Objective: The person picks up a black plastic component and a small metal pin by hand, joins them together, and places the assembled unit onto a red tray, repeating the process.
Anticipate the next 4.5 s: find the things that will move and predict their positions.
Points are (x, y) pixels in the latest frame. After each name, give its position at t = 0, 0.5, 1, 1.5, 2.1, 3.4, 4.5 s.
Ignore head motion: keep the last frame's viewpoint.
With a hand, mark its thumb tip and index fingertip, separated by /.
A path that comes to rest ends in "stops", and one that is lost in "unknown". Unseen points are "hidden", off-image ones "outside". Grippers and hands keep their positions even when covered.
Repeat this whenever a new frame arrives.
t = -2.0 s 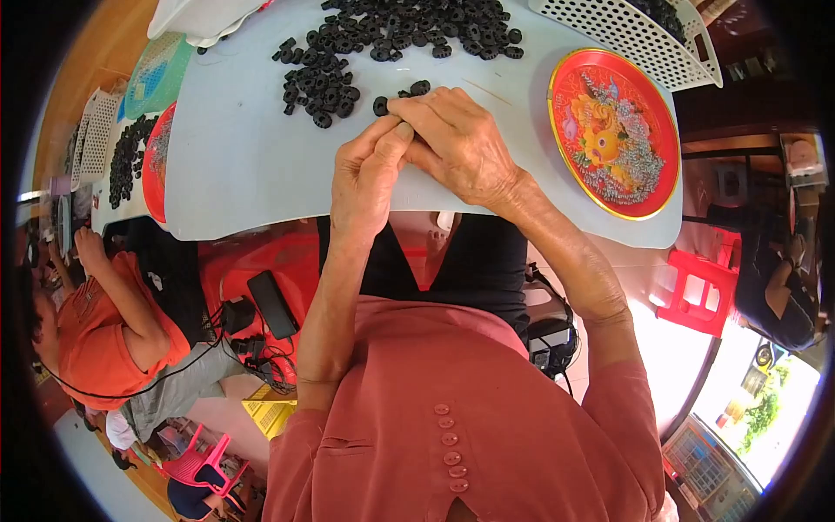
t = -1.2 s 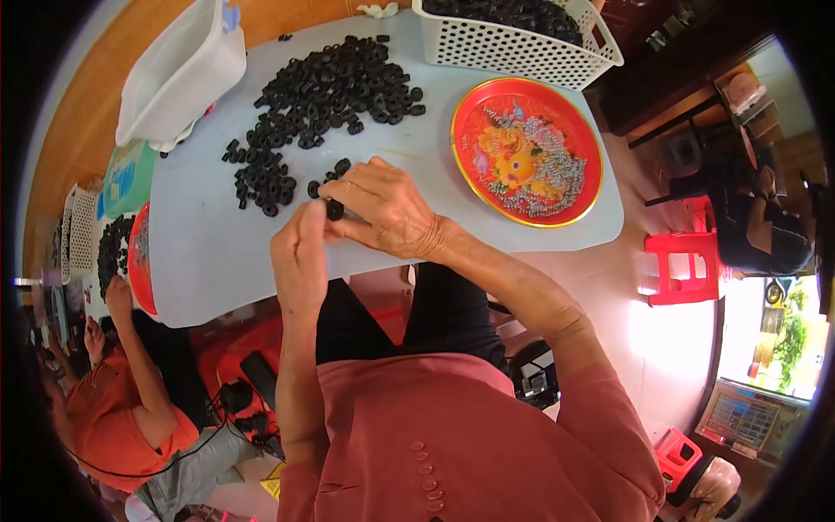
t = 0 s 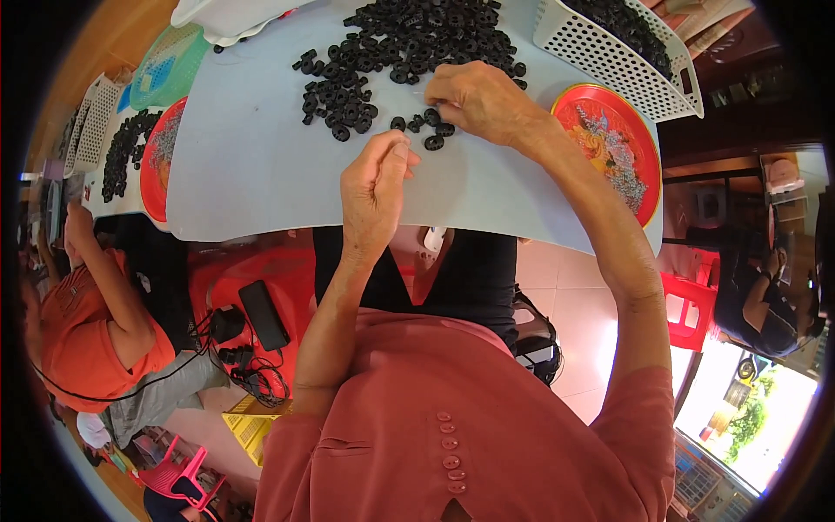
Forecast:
black plastic oval component: (432, 116) (432, 116) (432, 116) hidden hidden (462, 140) (413, 142)
small black plastic plug: hidden hidden (421, 120) (421, 120) (421, 120) (421, 120) (435, 145)
left hand: (400, 148)/(410, 141) (397, 148)/(404, 139) (403, 148)/(409, 137) (424, 120)/(442, 109) (421, 102)/(440, 86) (463, 153)/(466, 140) (409, 148)/(416, 135)
right hand: (446, 106)/(432, 96) (420, 126)/(411, 114) (454, 131)/(453, 115) (466, 189)/(460, 177) (553, 127)/(553, 123) (476, 142)/(471, 131) (448, 155)/(437, 147)

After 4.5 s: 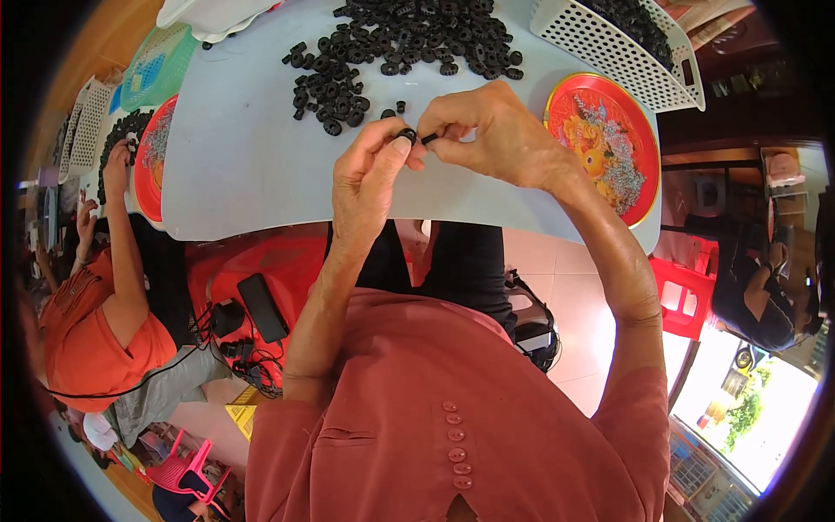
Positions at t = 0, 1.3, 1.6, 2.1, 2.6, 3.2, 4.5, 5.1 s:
black plastic oval component: (407, 136) (420, 144) (421, 143) (423, 143) (423, 146) (422, 143) (416, 140) (416, 139)
left hand: (403, 142)/(410, 128) (417, 151)/(426, 136) (421, 148)/(430, 133) (422, 148)/(429, 131) (421, 150)/(430, 135) (421, 150)/(431, 133) (413, 141)/(421, 129) (409, 140)/(418, 126)

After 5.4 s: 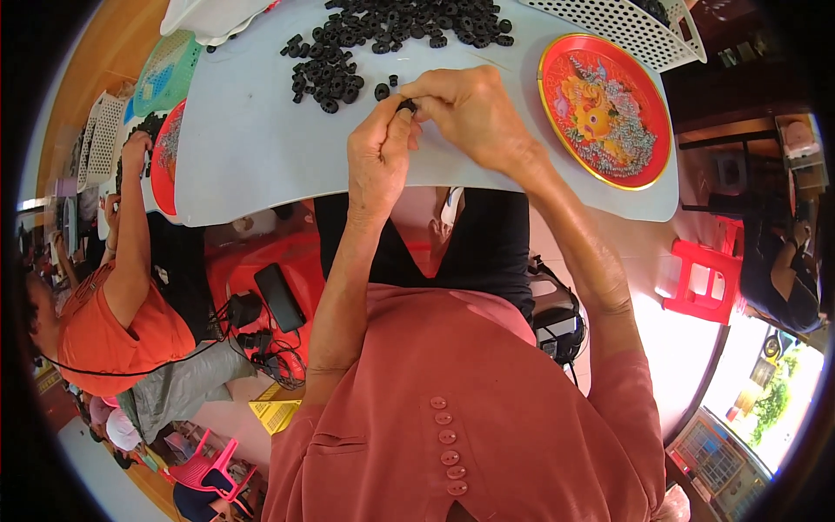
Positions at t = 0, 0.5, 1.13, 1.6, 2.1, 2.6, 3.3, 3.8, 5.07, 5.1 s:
left hand: (405, 111)/(413, 101) (404, 114)/(414, 104) (406, 114)/(415, 102) (403, 110)/(413, 101) (403, 112)/(413, 102) (398, 109)/(413, 101) (398, 110)/(414, 119) (386, 113)/(414, 115) (376, 129)/(391, 122) (377, 129)/(392, 122)
right hand: (426, 104)/(411, 101) (426, 97)/(412, 98) (429, 100)/(411, 98) (424, 98)/(405, 99) (420, 102)/(409, 103) (426, 111)/(404, 93) (401, 131)/(399, 85) (403, 133)/(396, 93) (461, 43)/(455, 29) (446, 55)/(436, 42)

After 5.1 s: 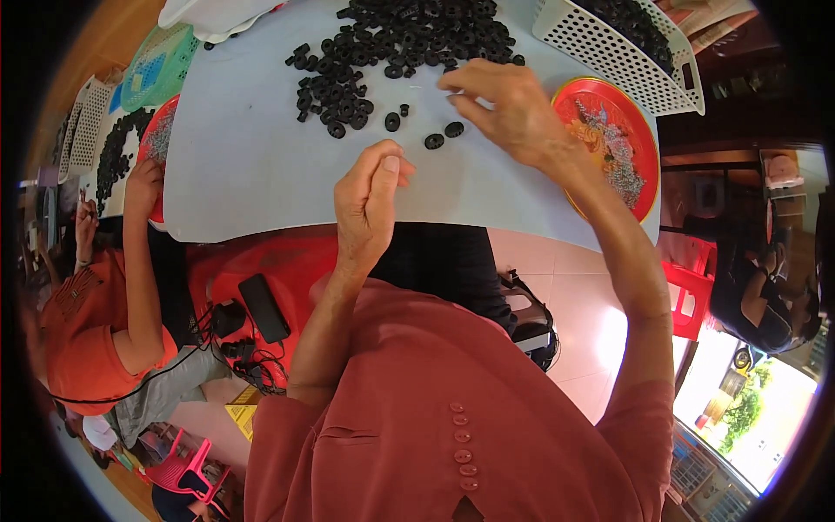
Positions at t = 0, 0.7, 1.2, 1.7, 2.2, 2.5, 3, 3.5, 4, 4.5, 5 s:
black plastic oval component: (434, 141) (434, 141) (432, 133) (443, 158) (462, 170) (462, 160) (466, 153) (448, 149) (457, 160) (434, 156) (434, 152)
small black plastic plug: (404, 110) (486, 114) stops
small metal pin: hidden hidden hidden hidden hidden hidden (487, 144) (489, 143) (476, 161) hidden hidden
left hand: (389, 159)/(403, 152) (420, 156)/(422, 140) (429, 143)/(428, 130) (440, 167)/(445, 148) (452, 177)/(466, 162) (452, 165)/(467, 154) (462, 159)/(470, 142) (442, 157)/(453, 137) (453, 171)/(461, 154) (433, 164)/(440, 153) (429, 157)/(436, 146)
right hand: (465, 88)/(457, 73) (493, 122)/(494, 110) (528, 128)/(535, 123) (587, 129)/(586, 124) (575, 125)/(580, 124) (584, 126)/(575, 120) (495, 143)/(484, 137) (498, 143)/(485, 133) (489, 163)/(477, 157) (500, 120)/(497, 114) (489, 125)/(484, 112)

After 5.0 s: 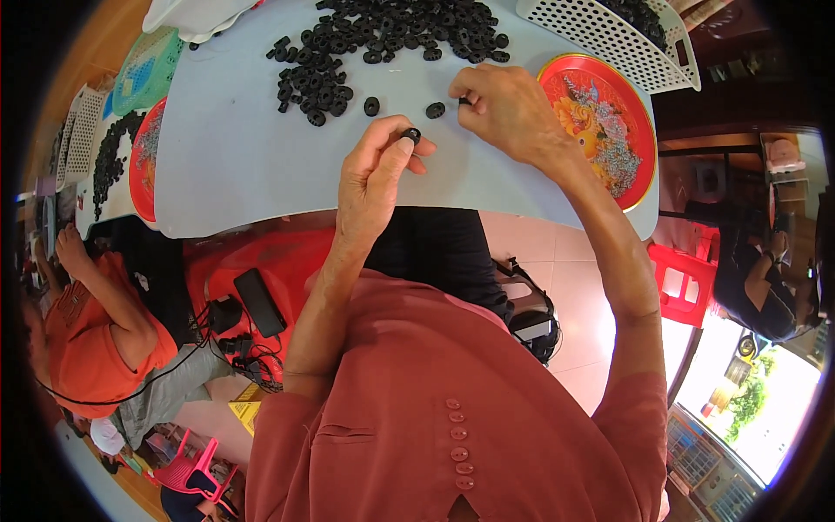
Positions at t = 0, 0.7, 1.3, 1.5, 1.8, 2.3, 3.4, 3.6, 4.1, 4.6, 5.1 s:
small black plastic plug: (465, 100) (428, 134) (433, 133) (433, 133) (433, 133) (433, 133) (432, 128) hidden hidden hidden hidden
left hand: (406, 140)/(414, 129) (415, 148)/(425, 135) (419, 148)/(428, 138) (418, 147)/(427, 136) stops
right hand: (470, 105)/(463, 93) (442, 137)/(426, 130) (446, 140)/(430, 129) (440, 138)/(429, 132) (438, 131)/(427, 122) (447, 134)/(433, 126) (442, 131)/(429, 123) (445, 131)/(435, 126) (445, 129)/(435, 129) (441, 126)/(429, 125) (435, 124)/(421, 119)

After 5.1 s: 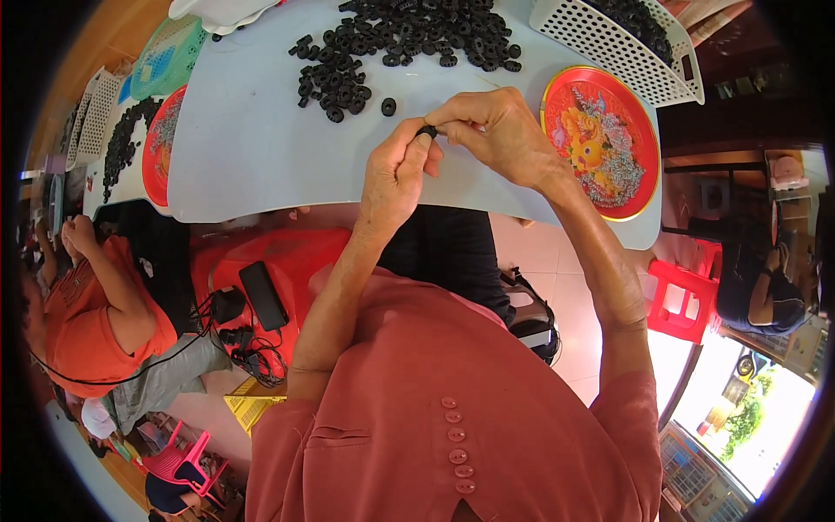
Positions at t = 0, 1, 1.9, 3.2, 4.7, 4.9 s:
right hand: (449, 125)/(436, 120) (449, 127)/(432, 119) (447, 131)/(435, 121) (446, 132)/(434, 113) (424, 152)/(429, 112) (425, 150)/(430, 114)

